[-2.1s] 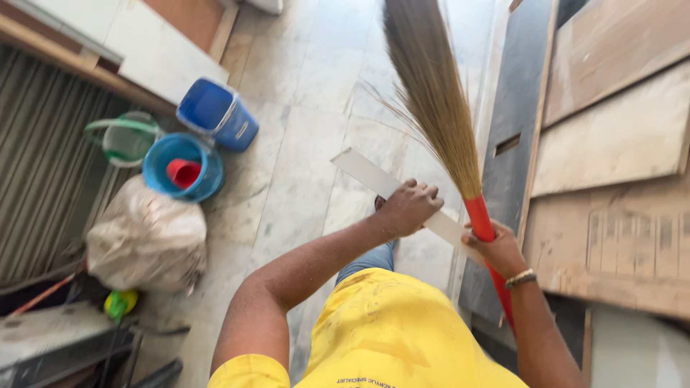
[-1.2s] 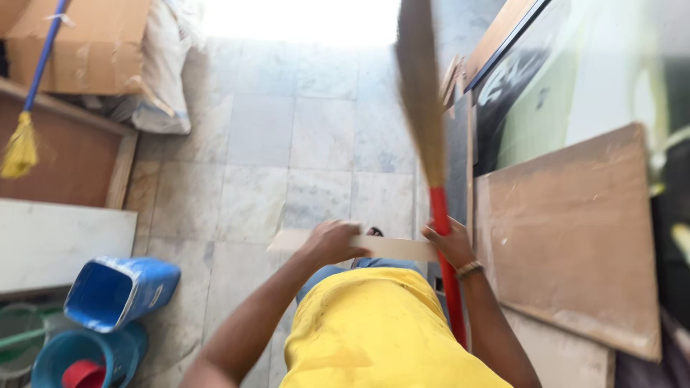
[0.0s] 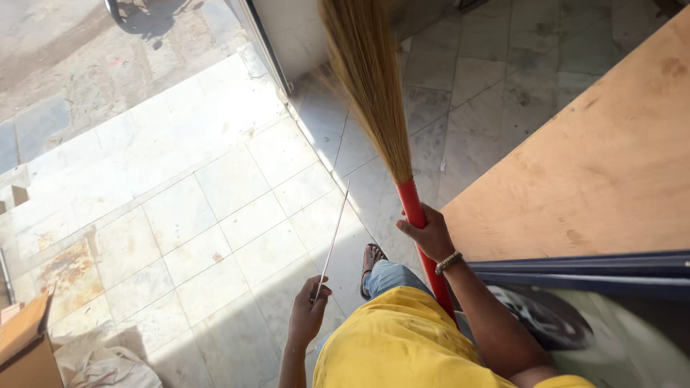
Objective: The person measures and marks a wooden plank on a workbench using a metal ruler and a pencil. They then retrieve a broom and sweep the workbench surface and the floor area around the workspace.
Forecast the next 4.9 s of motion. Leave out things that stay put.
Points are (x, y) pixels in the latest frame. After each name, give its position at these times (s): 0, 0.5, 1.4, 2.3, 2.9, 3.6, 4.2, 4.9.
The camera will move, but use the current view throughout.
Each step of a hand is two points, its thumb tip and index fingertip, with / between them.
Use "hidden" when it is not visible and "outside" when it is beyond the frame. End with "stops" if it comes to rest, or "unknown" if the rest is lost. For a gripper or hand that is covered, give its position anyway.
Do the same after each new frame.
grass broom with red handle: (404, 178) (498, 7) outside outside outside outside outside outside
gold laminate strip: (331, 246) (338, 110) outside outside outside outside outside outside
left hand: (325, 292)/(325, 282) (328, 138)/(330, 134) outside outside outside outside outside outside
right hand: (399, 224)/(405, 215) (446, 21)/(452, 22) outside/(576, 5) outside outside outside outside outside

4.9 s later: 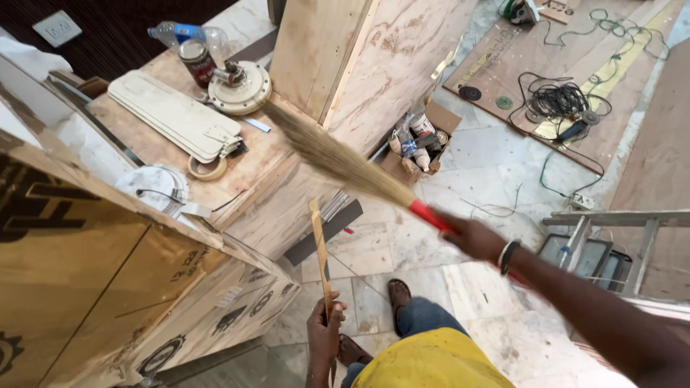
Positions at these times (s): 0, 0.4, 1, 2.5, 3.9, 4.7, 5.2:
grass broom with red handle: (410, 203) (546, 32) outside outside outside (612, 8) (464, 132)
gold laminate strip: (326, 278) (340, 235) (395, 170) outside outside (442, 161) (442, 160)
left hand: (338, 304)/(337, 295) (358, 259)/(353, 251) (412, 200)/(405, 196) outside outside (449, 153)/(444, 163) (473, 162)/(465, 166)
right hand: (444, 234)/(437, 206) (538, 83)/(550, 55) outside outside outside/(632, 4) (606, 34)/(585, 50) (493, 133)/(489, 137)

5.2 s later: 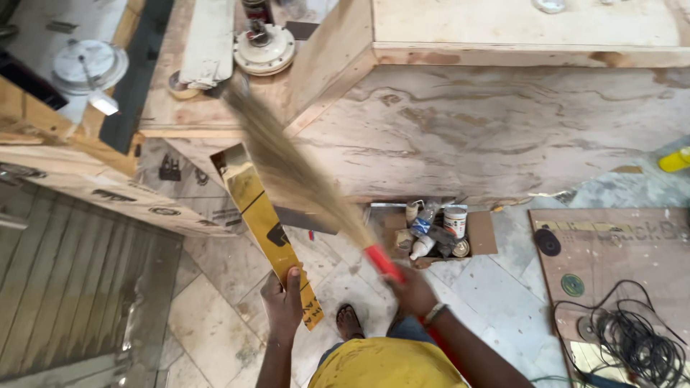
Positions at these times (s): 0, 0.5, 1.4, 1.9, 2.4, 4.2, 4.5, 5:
grass broom with red handle: (369, 246) (412, 236) (376, 260) (358, 247) (194, 269) (407, 290) (339, 247) (481, 274)
gold laminate strip: (274, 239) (301, 243) (223, 241) (133, 253) (87, 194) (92, 205) (156, 184) (206, 187)
left hand: (294, 270)/(296, 268) (316, 265)/(316, 269) (231, 270)/(236, 270) (144, 278)/(152, 279) (97, 229)/(108, 232) (95, 238)/(106, 241) (155, 219)/(164, 224) (207, 219)/(211, 226)
right hand: (386, 274)/(388, 274) (433, 269)/(430, 275) (379, 292)/(372, 295) (349, 287)/(345, 285) (217, 293)/(223, 297) (356, 321)/(363, 318) (329, 289)/(342, 291) (434, 310)/(434, 311)

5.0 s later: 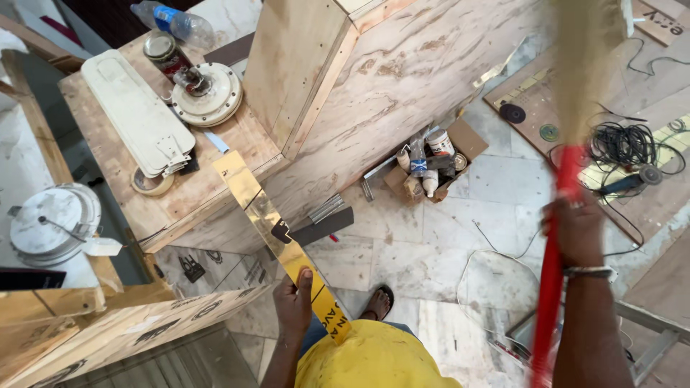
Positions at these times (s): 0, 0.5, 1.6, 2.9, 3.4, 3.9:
grass broom with red handle: (571, 145) (415, 289) (492, 131) outside hidden hidden
gold laminate strip: (285, 246) (299, 214) (319, 134) (264, 104) (209, 146) (209, 146)
left hand: (308, 271)/(312, 275) (316, 233)/(319, 239) (338, 160)/(338, 164) (257, 136)/(247, 128) (237, 150)/(214, 133) (257, 150)/(266, 137)
right hand: (554, 199)/(550, 202) (457, 298)/(455, 282) (494, 150)/(505, 148) (524, 30)/(533, 20) unknown

